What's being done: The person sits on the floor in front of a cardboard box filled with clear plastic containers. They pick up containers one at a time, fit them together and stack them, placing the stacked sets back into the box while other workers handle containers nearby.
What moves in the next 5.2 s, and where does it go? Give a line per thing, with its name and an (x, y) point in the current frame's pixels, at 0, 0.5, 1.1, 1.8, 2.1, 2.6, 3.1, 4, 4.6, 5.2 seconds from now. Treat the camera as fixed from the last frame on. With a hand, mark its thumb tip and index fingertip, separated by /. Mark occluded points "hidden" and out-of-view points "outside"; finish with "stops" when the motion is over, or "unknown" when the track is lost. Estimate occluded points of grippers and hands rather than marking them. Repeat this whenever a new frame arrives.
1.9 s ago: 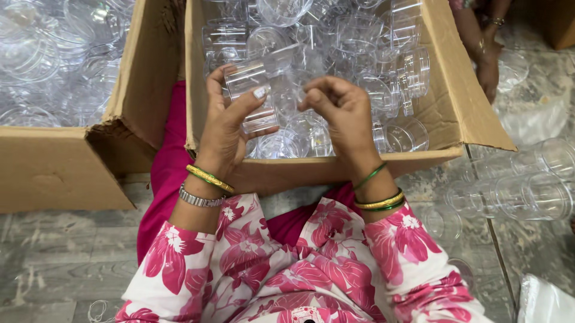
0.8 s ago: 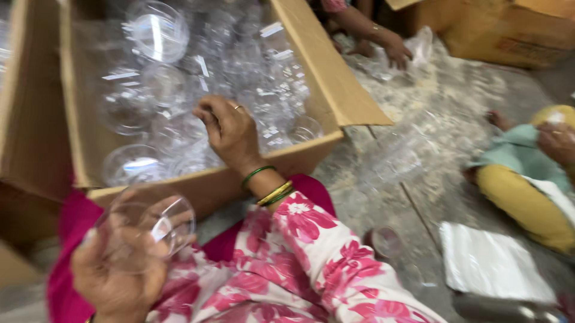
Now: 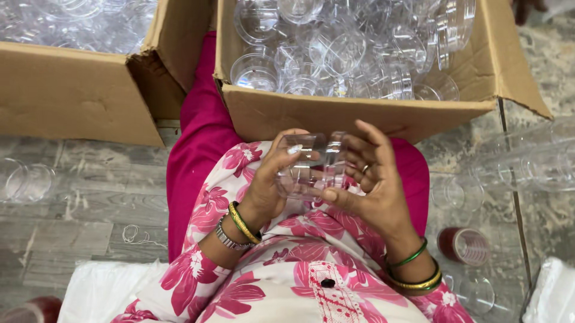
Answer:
clear plastic container: (299, 166) (299, 179) (458, 199) (460, 196) (473, 193) (476, 189) stops
clear round plastic lid: (335, 164) (322, 183) (462, 196) (464, 195) (477, 192) hidden hidden hidden hidden hidden
clear plastic container: hidden hidden hidden hidden hidden hidden (315, 32) (265, 37) (278, 49) (284, 52)
clear round plastic lid: hidden hidden hidden hidden hidden hidden hidden (328, 53) (306, 52) (306, 52)
left hand: (294, 149)/(307, 131) (294, 162)/(304, 143) (271, 152)/(270, 129) (255, 146)/(255, 128) (250, 145)/(249, 125) (228, 76)/(209, 48) (266, 25)/(269, 28) (253, 23)/(261, 15) (265, 24)/(286, 21) (279, 30)/(294, 21)
right hand: (329, 193)/(358, 125) (305, 216)/(320, 145) (439, 191)/(482, 183) (438, 198)/(484, 189) (450, 198)/(496, 188) (492, 94)/outside (320, 58)/(327, 45) (333, 62)/(340, 52) (316, 49)/(313, 47) (310, 62)/(324, 9)

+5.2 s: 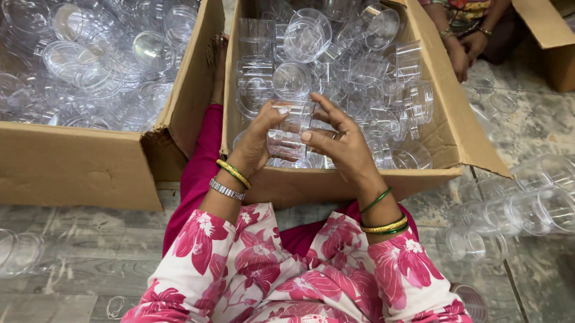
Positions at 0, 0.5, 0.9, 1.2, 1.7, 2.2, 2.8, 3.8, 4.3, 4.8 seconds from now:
clear plastic container: (287, 130) (292, 132) (294, 134) (302, 140) (516, 228) (519, 248) stops
clear round plastic lid: (305, 130) (310, 132) (310, 135) (319, 146) (522, 227) (526, 249) stops
clear plastic container: hidden hidden hidden hidden hidden hidden hidden (375, 108) (293, 130) (282, 134)
left hand: (282, 112)/(293, 102) (286, 116)/(292, 104) (287, 121)/(292, 105) (286, 127)/(292, 99) (266, 110)/(287, 104) (281, 115)/(292, 116) (291, 125)/(301, 127) (289, 123)/(297, 123) (285, 125)/(289, 117) (272, 119)/(278, 119)
right hand: (308, 135)/(317, 94) (309, 142)/(318, 101) (301, 150)/(314, 101) (278, 160)/(311, 102) (465, 223)/(524, 225) (446, 144)/(450, 139) (411, 105)/(401, 87) (364, 124)/(394, 100) (306, 151)/(308, 109) (321, 130)/(337, 96)

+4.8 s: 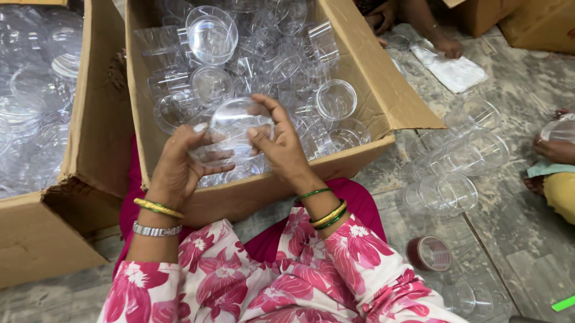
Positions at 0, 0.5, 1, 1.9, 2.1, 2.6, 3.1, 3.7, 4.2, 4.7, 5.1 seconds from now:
clear plastic container: (211, 144) (202, 142) (221, 142) (216, 146) (211, 149) (204, 142) (197, 140) (202, 175) (466, 163) hidden hidden
clear round plastic lid: (243, 126) (236, 131) (242, 140) (235, 146) (218, 146) (208, 132) (199, 135) (207, 172) (472, 159) hidden hidden
left hand: (194, 131)/(204, 129) (200, 137)/(207, 116) (220, 144)/(214, 115) (218, 151)/(216, 116) (201, 143)/(208, 113) (165, 121)/(199, 116) (163, 136)/(199, 114) (162, 163)/(205, 142) (181, 142)/(217, 130) (204, 133)/(223, 129) (212, 132)/(226, 132)
right hand: (247, 129)/(256, 91) (237, 135)/(233, 115) (238, 167)/(237, 106) (227, 183)/(230, 108) (267, 204)/(295, 134) outside (341, 276)/(351, 215) (190, 223)/(200, 170) (439, 164)/(482, 161) (347, 104)/(355, 76) (326, 99)/(339, 57)

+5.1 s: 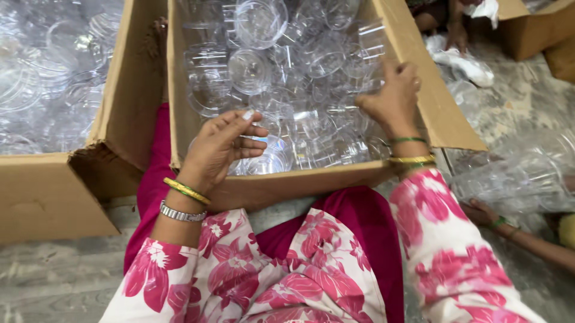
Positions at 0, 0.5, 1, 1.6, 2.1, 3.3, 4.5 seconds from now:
clear plastic container: (368, 85) (295, 119) (250, 137) (250, 135) (251, 138) (511, 183) hidden
clear round plastic lid: hidden (306, 118) (314, 123) (289, 124) (271, 133) (517, 181) hidden
small clear round lid: (373, 106) (373, 106) (373, 106) (373, 106) (373, 106) (373, 106) (369, 84)
left hand: (245, 116)/(258, 119) (240, 108)/(247, 104) (231, 108)/(252, 97) (241, 111)/(257, 103) (247, 117)/(258, 104) (235, 102)/(254, 104) (257, 117)/(261, 121)
right hand: (360, 100)/(382, 59) (292, 129)/(290, 96) (306, 128)/(317, 83) (276, 151)/(293, 89) (269, 161)/(277, 100) (478, 180)/(540, 179) (389, 96)/(385, 97)

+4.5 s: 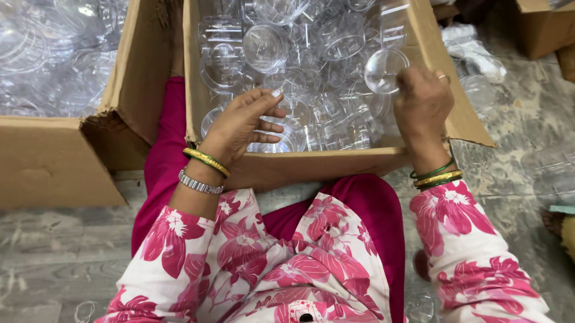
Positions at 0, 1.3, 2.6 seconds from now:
tall clear plastic container: hidden (289, 91) (344, 103)
left hand: (274, 96)/(276, 101) (289, 107)/(258, 73) (230, 51)/(225, 44)
right hand: (406, 85)/(402, 85) (390, 53)/(374, 69) (349, 93)/(349, 78)

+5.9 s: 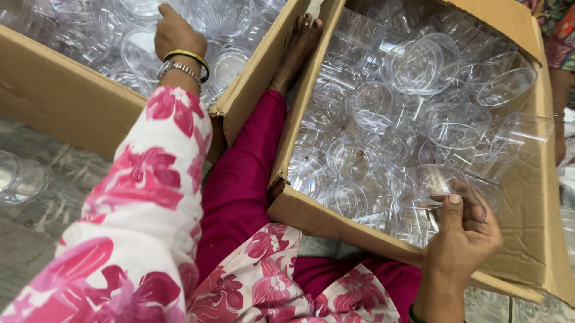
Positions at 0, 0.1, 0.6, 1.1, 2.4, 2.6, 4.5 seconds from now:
tall clear plastic container: (447, 193) (447, 192) (444, 196) (452, 196) (451, 188) (450, 210) (477, 208)
right hand: (452, 193)/(457, 184) (452, 193)/(457, 183) (452, 197)/(456, 185) (462, 198)/(467, 186) (474, 196)/(476, 186) (468, 215)/(471, 206) (495, 209)/(498, 201)

